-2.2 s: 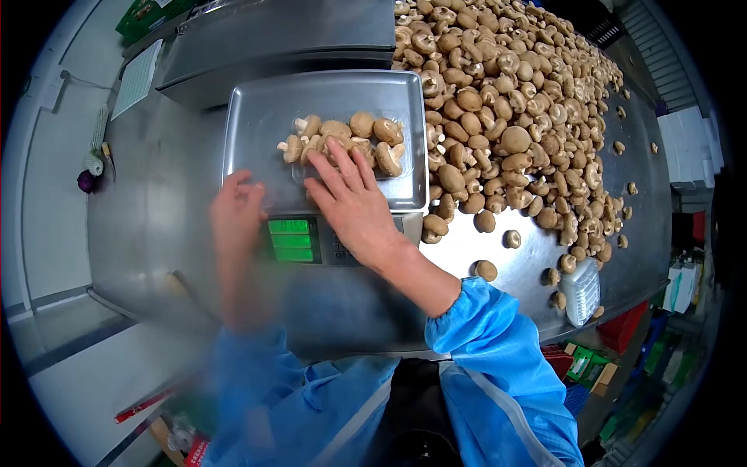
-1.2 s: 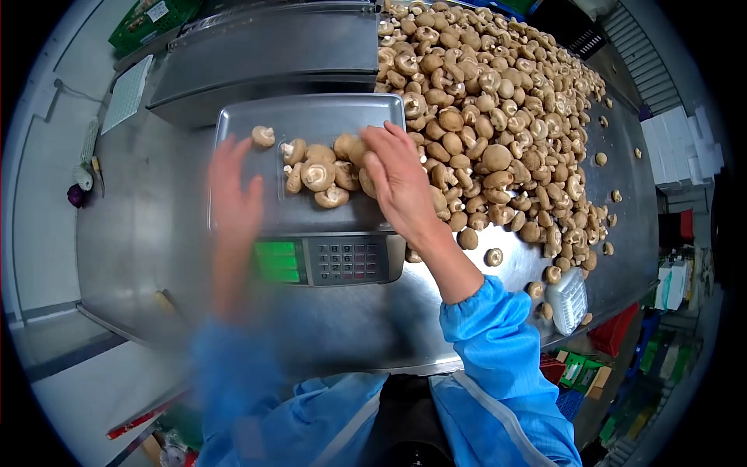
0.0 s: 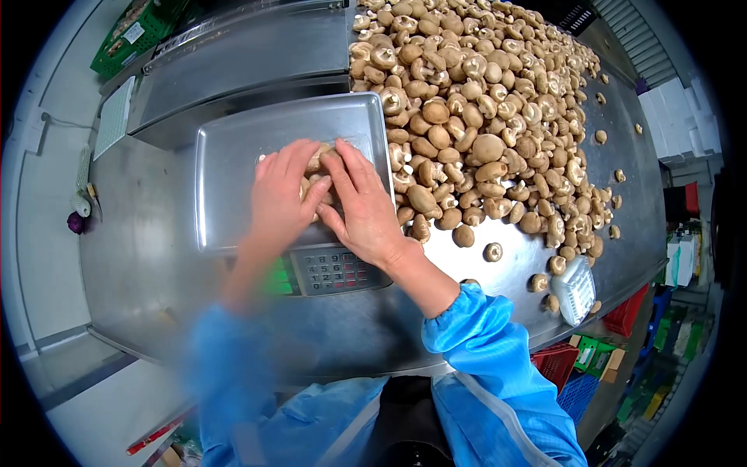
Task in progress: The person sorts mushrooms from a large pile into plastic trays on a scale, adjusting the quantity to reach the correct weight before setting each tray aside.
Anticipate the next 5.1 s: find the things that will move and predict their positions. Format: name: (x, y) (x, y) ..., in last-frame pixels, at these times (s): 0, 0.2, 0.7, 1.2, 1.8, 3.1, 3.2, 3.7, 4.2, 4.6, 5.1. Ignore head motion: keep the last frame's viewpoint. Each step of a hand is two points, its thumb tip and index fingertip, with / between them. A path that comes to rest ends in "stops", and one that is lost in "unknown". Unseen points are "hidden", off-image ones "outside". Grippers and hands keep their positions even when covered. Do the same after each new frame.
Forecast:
clear plastic tray: hidden hidden hidden hidden hidden hidden hidden hidden (587, 299) (492, 350) (462, 314)
left hand: (321, 181)/(314, 142) (324, 178)/(311, 141) outside unknown
right hand: (322, 205)/(330, 155) (328, 205)/(333, 152) (476, 271)/(484, 253) (568, 316)/(589, 300) (565, 314)/(589, 295) (570, 320)/(594, 281) (570, 320)/(594, 283) (568, 317)/(594, 286) (586, 325)/(592, 312) (522, 348)/(513, 334) (506, 310)/(503, 294)

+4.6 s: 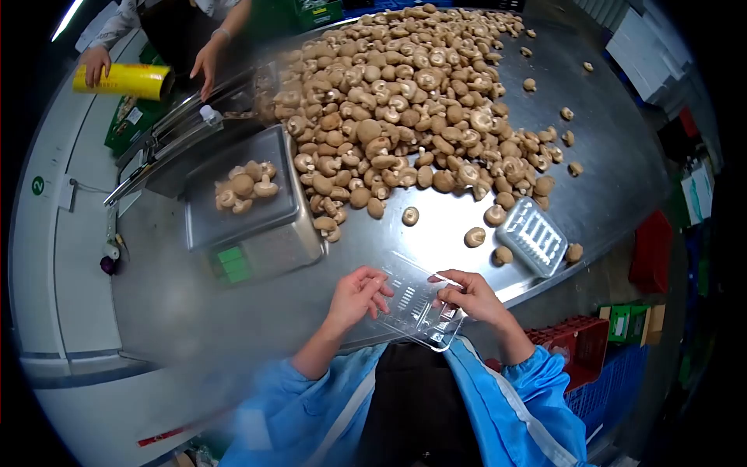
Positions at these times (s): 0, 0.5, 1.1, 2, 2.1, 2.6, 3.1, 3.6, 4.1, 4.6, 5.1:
clear plastic tray: (418, 304) (400, 285) (394, 196) (390, 249) (390, 263) (392, 275) stops
brown mushroom with pale stem: (474, 237) (474, 237) (474, 237) (474, 237) (474, 237) (475, 234) (426, 267) (424, 270) hidden hidden hidden
brown mushroom: (502, 255) (502, 255) (502, 255) (502, 255) (502, 255) (502, 255) (502, 255) (488, 269) (421, 276) stops
left hand: (380, 278)/(386, 279) (373, 281)/(373, 279) (367, 193)/(368, 190) (365, 258)/(365, 247) (363, 272)/(364, 261) (355, 274)/(356, 251) (357, 273)/(359, 240) unknown
right hand: (440, 292)/(430, 280) (442, 269)/(439, 255) (421, 162)/(416, 157) (433, 249)/(433, 238) (438, 265)/(437, 253) (471, 243)/(473, 223) (428, 260)/(436, 241) (483, 268)/(489, 256) (411, 284)/(418, 259) (462, 286)/(466, 272) (454, 296)/(455, 285)

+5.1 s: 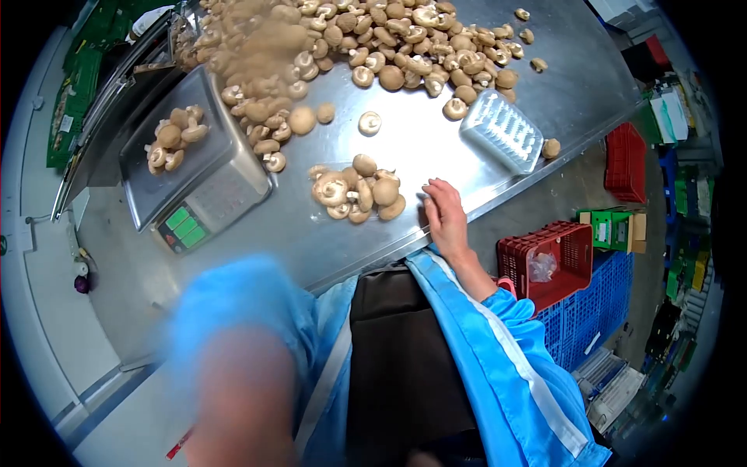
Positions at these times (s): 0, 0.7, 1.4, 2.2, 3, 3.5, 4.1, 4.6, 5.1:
right hand: (427, 203)/(426, 190) (426, 211)/(418, 201) (425, 213)/(419, 206) (425, 217)/(418, 210) (424, 217)/(416, 216) (422, 219)/(420, 214) (422, 218)/(418, 210) (427, 210)/(422, 200) (414, 209)/(412, 203)

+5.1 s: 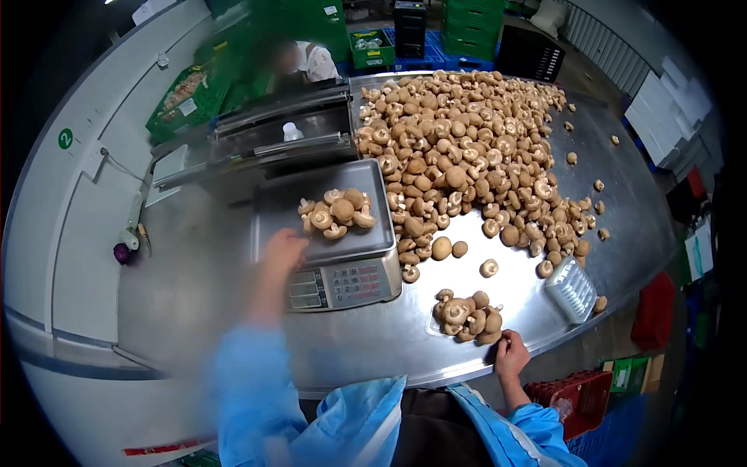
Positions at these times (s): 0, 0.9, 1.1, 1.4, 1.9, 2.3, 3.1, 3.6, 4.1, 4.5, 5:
clear plastic tray of mushrooms: (334, 214) (250, 241) (211, 240) (206, 253) (222, 262) stops
clear plastic tray: (465, 316) (465, 316) (465, 316) (465, 316) (465, 316) (465, 316) (409, 308) (319, 222) (314, 212) stops
left hand: (303, 243)/(294, 235) (234, 277)/(230, 278) (208, 280)/(205, 283) (206, 286)/(206, 287) (213, 304)/(217, 306) (406, 328)/(403, 323) (373, 324)/(367, 321) (291, 253)/(286, 252) (273, 236)/(272, 237) (319, 213)/(306, 182) (351, 224)/(348, 183)

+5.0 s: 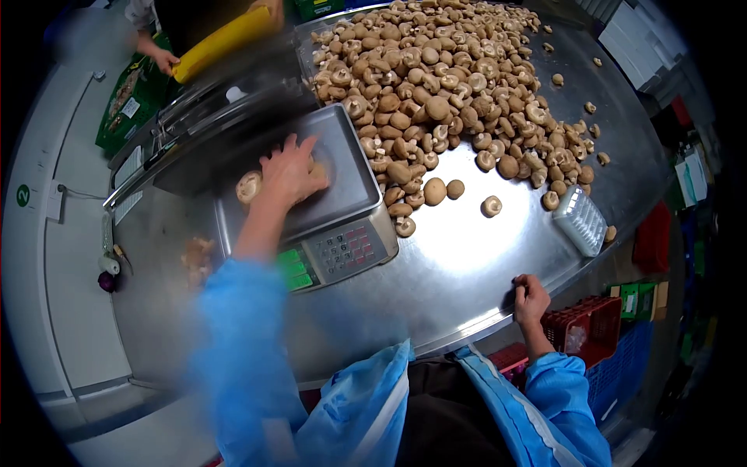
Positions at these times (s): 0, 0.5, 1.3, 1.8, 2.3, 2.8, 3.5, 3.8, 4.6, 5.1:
bunch of brown mushrooms: hidden hidden hidden (582, 139) (582, 139) (582, 139) (582, 139) (582, 139) (560, 130) (520, 156)
left hand: (325, 185)/(311, 138) (304, 183)/(296, 146) (424, 254)/(432, 230) (459, 298)/(466, 268) (484, 243)/(472, 210) (506, 212)/(489, 190) (506, 209)/(490, 186) (503, 205)/(481, 185) (486, 209)/(466, 192) (502, 201)/(477, 186)
right hand: (523, 284)/(520, 279) (523, 285)/(521, 281) (522, 287)/(519, 282) (523, 288)/(521, 285) (542, 279)/(539, 269) (610, 224)/(609, 211) (523, 193)/(529, 146) (547, 183)/(538, 139) (560, 123)/(550, 105) (488, 163)/(482, 133)

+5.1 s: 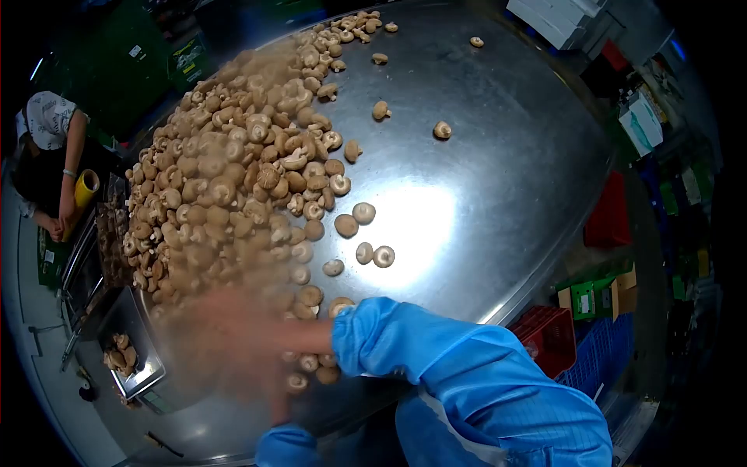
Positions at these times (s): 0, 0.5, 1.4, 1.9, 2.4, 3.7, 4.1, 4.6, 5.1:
handful of brown mushrooms: (321, 181) (321, 181) (276, 194) (196, 310) hidden hidden hidden hidden hidden
right hand: (220, 332)/(200, 308) (434, 135)/(443, 116) (272, 199)/(267, 176) (209, 334)/(179, 319) (349, 248)/(343, 211) (322, 195)/(324, 179) (334, 196)/(333, 183) (332, 194)/(332, 192) (531, 184)/(529, 187)

